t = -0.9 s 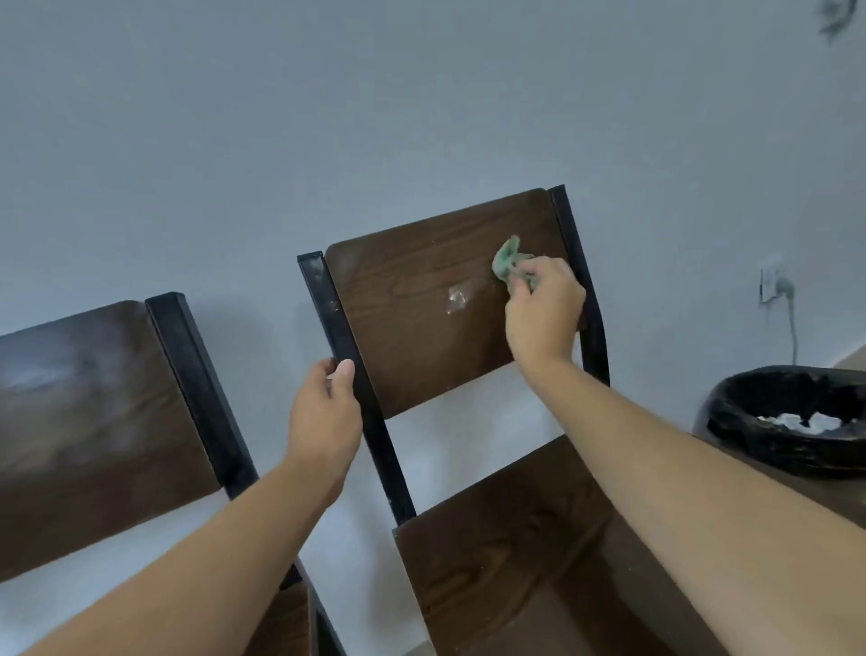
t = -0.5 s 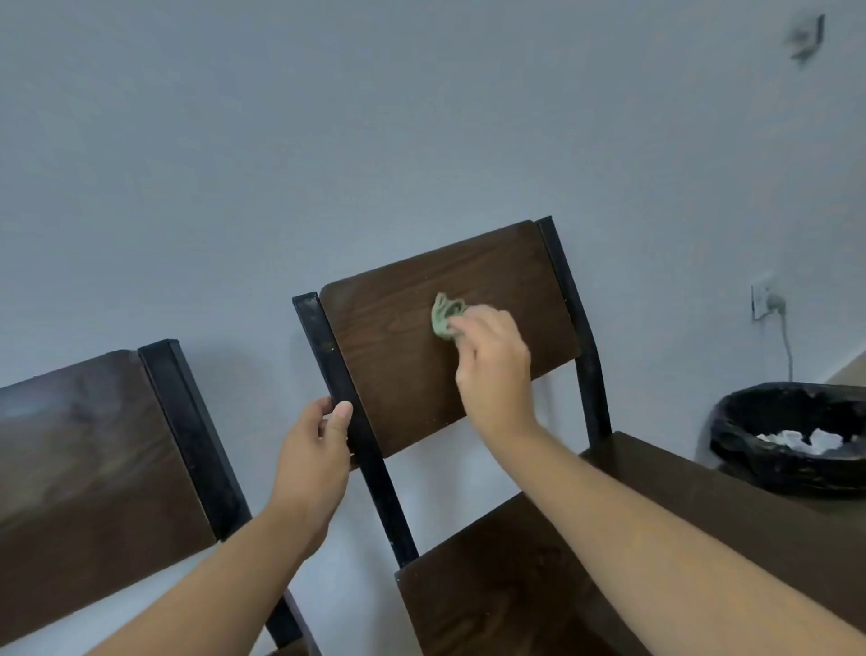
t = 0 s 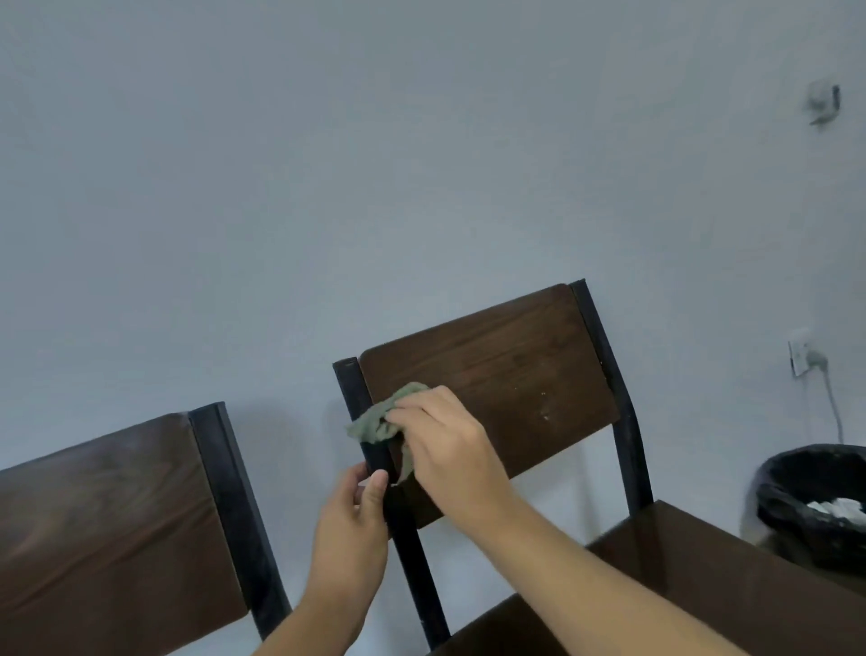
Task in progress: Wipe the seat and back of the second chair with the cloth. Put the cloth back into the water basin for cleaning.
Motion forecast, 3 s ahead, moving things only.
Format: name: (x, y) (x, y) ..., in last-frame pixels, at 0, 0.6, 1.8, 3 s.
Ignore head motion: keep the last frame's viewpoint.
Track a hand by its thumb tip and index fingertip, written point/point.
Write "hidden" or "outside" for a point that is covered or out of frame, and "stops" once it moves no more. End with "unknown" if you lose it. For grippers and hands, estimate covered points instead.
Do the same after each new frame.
green cloth: (386, 418) (573, 364) (570, 337) hidden
right hand: (415, 422)/(399, 414) (593, 377)/(584, 372) (590, 352)/(582, 348) unknown

